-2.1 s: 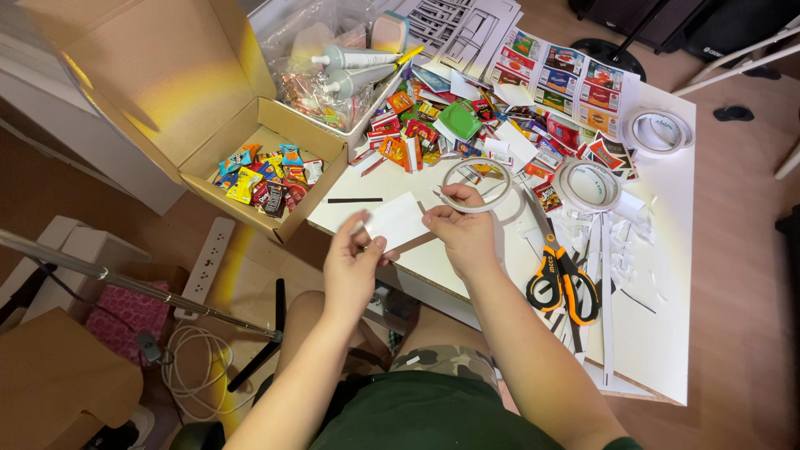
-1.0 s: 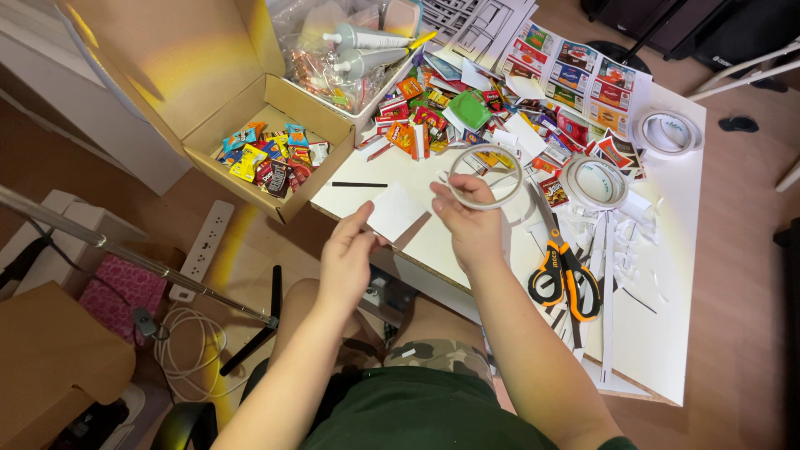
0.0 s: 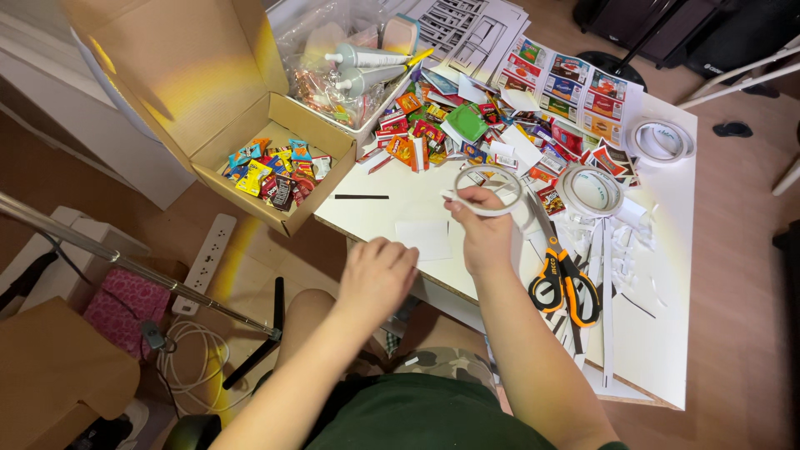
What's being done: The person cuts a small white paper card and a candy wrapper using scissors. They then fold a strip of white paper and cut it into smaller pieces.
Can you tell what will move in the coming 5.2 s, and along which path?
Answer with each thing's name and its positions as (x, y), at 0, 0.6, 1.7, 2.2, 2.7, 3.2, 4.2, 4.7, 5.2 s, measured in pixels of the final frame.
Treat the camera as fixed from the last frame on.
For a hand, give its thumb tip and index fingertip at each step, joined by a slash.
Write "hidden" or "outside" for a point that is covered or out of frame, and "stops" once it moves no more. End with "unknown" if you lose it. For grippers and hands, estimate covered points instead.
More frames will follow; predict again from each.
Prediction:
yellow M&M's paper wrapper with white back: (422, 240) (422, 240) (422, 240) (434, 269) (431, 263) (433, 242) (444, 267) stops
thin white tape roll: (488, 190) (465, 235) (507, 240) (487, 220) (483, 222) (535, 228) (511, 236) (499, 240) (501, 242)
left hand: (415, 268)/(417, 256) (426, 271)/(422, 272) (419, 279)/(420, 277) (430, 313)/(434, 278) (426, 307)/(433, 271) (420, 264)/(418, 253) (439, 297)/(443, 276) stops
right hand: (449, 205)/(458, 194) (438, 279)/(446, 259) (462, 259)/(465, 252) (437, 242)/(450, 226) (436, 242)/(446, 227) (503, 219)/(523, 212) (462, 244)/(478, 231) (452, 257)/(465, 242) (453, 256)/(464, 243)

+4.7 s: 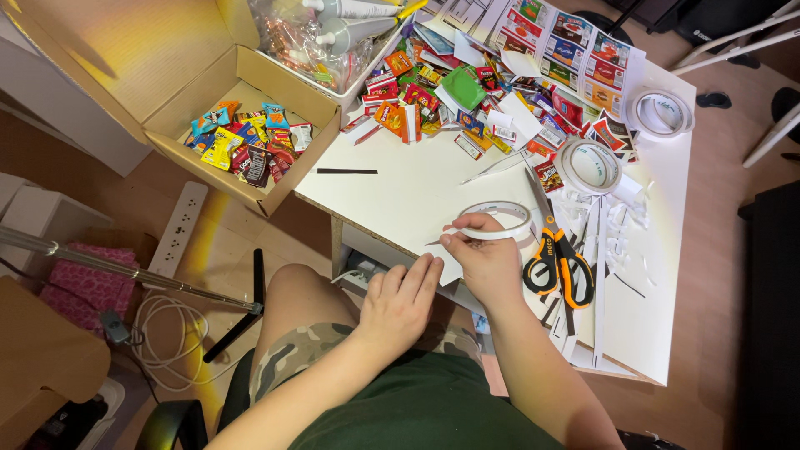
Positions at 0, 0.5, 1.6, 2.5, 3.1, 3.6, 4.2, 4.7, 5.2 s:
yellow M&M's paper wrapper with white back: (442, 264) (443, 264) (445, 263) (451, 260) (453, 260) (452, 259) (455, 258) (453, 259) (393, 248)
thin white tape roll: (495, 220) (497, 221) (500, 218) (515, 205) (505, 196) (476, 193) (468, 195) (495, 177) (430, 217)
left hand: (429, 288)/(439, 260) (427, 286)/(437, 261) (429, 286)/(438, 261) (428, 271)/(433, 263) (426, 271)/(435, 262) (426, 271)/(435, 262) (429, 271)/(435, 262) (427, 263)/(439, 245) (404, 263)/(402, 259)
right hand: (444, 237)/(458, 221) (445, 236)/(457, 222) (444, 237)/(453, 221) (461, 223)/(464, 217) (466, 227)/(472, 215) (456, 232)/(468, 217) (465, 232)/(473, 217) (470, 213)/(477, 207) (452, 226)/(451, 227)

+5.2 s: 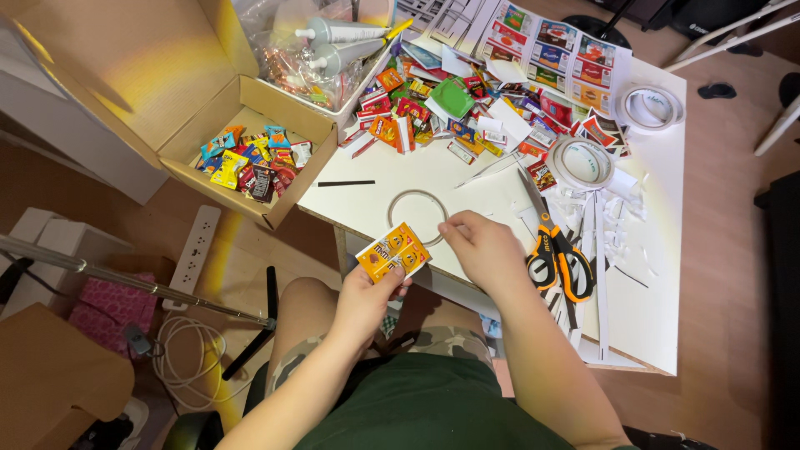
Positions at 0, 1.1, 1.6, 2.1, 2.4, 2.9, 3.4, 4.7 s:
yellow M&M's paper wrapper with white back: (392, 254) (386, 263) (409, 275) (406, 273) (406, 263) (408, 254) (396, 222) (401, 247)
thin white tape roll: (418, 217) (434, 201) (434, 201) (434, 201) (434, 201) (434, 201) (434, 201) (416, 177)
orange and black scissors: (551, 236) (551, 236) (551, 236) (548, 233) (533, 228) (523, 234) (514, 248) (430, 289)
left hand: (403, 267)/(402, 264) (396, 276)/(389, 266) (391, 272)/(400, 270) (373, 283)/(401, 257) (381, 285)/(397, 249) (393, 262)/(397, 237) (392, 243)/(393, 225) (383, 201)/(406, 183)
right hand: (448, 229)/(447, 230) (418, 264)/(418, 271) (472, 279)/(474, 262) (537, 268)/(559, 249) (532, 264)/(548, 242) (520, 269)/(533, 245) (522, 286)/(530, 255) (461, 297)/(414, 309)

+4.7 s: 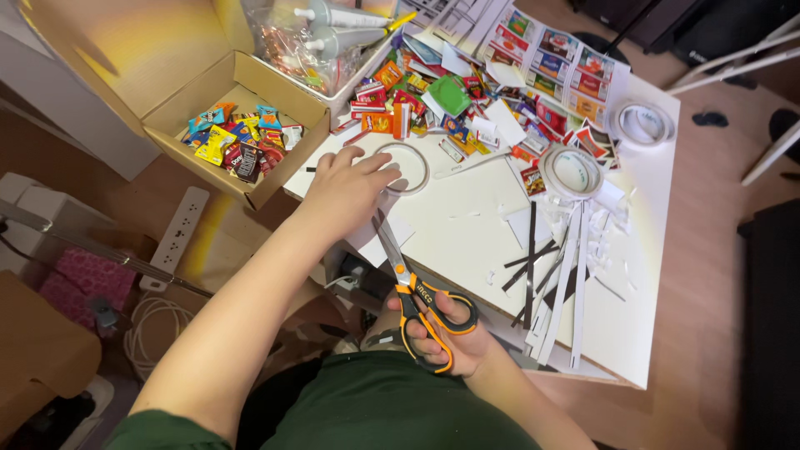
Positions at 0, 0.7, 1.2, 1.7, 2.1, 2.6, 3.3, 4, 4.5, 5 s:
yellow M&M's paper wrapper with white back: (384, 241) (380, 243) (373, 249) (371, 251) (371, 251) (371, 250) (375, 246) (384, 242) (376, 241) (378, 239)
thin white tape roll: (400, 167) (330, 192) (325, 195) (325, 193) (326, 193) (327, 194) (351, 167) stops
orange and black scissors: (409, 285) (411, 282) (416, 288) (414, 285) (419, 288) (417, 288) (435, 282) (484, 253) (481, 240) (476, 236)
left hand: (369, 193)/(394, 177) (348, 218)/(366, 209) (337, 231)/(355, 228) (341, 228)/(355, 226) (343, 230)/(355, 229) (341, 231)/(355, 228) (347, 209)/(384, 173) (362, 236)/(373, 221) (336, 220)/(337, 210) (359, 248)/(349, 234)
right hand: (439, 295)/(392, 304) (445, 296)/(397, 304) (450, 301)/(403, 314) (450, 298)/(404, 307) (455, 300)/(410, 309) (451, 302)/(409, 308) (444, 306)/(417, 296) (497, 293)/(498, 250) (495, 274)/(495, 240) (425, 267)/(430, 258)

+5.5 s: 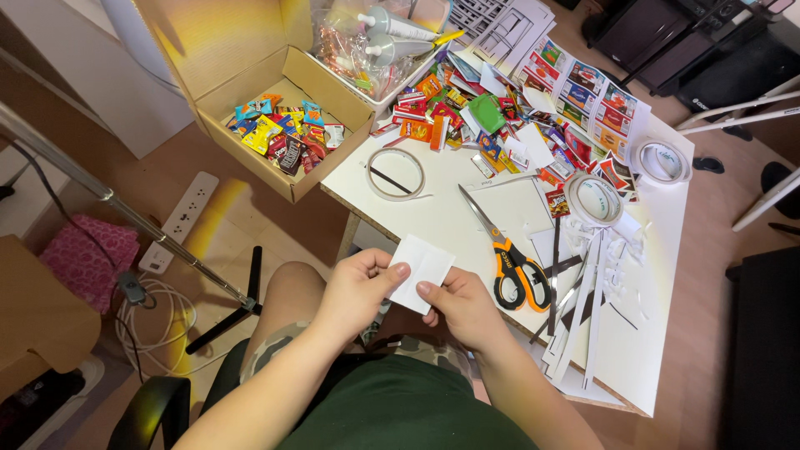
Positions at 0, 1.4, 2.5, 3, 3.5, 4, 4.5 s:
yellow M&M's paper wrapper with white back: (419, 274) (401, 270) (375, 231) (356, 238) (346, 247) (346, 256) (349, 255)
orange and black scissors: (504, 249) (504, 249) (513, 230) (415, 306) (397, 321) stops
left hand: (405, 267)/(403, 267) (415, 288)/(408, 270) (387, 249)/(376, 229) (370, 256)/(365, 237) (360, 261)/(356, 243) (361, 270)/(358, 250) (364, 270)/(362, 251)
right hand: (417, 282)/(417, 292) (450, 285)/(432, 291) (509, 271)/(531, 234) (445, 345)/(399, 315) (402, 360)/(385, 321) stops

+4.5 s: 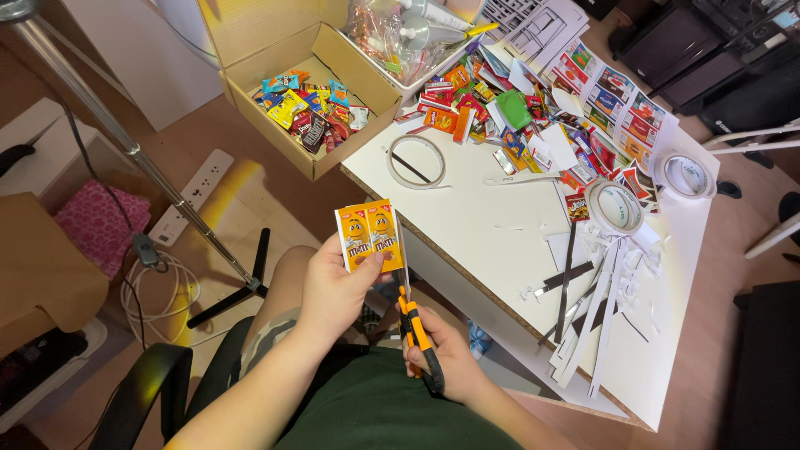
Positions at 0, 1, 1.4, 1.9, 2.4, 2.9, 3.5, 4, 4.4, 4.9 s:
yellow M&M's paper wrapper with white back: (370, 236) (373, 236) (374, 235) (367, 228) (349, 234) (308, 206) (335, 216) (339, 224) stops
orange and black scissors: (409, 310) (411, 308) (413, 306) (410, 308) (403, 314) (393, 321) (423, 302) (402, 308) (406, 310) (398, 311)
left hand: (382, 254)/(381, 235) (386, 254)/(384, 234) (387, 251)/(386, 233) (371, 240)/(370, 232) (349, 230)/(347, 224) (316, 221)/(308, 206) (332, 223)/(337, 219) (338, 231)/(342, 233) stops
right hand: (405, 349)/(396, 305) (402, 343)/(399, 305) (407, 345)/(400, 305) (404, 349)/(401, 306) (405, 356)/(388, 310) (401, 362)/(385, 314) (415, 350)/(405, 302) (418, 347)/(388, 317) (429, 351)/(388, 316) (423, 351)/(381, 319)

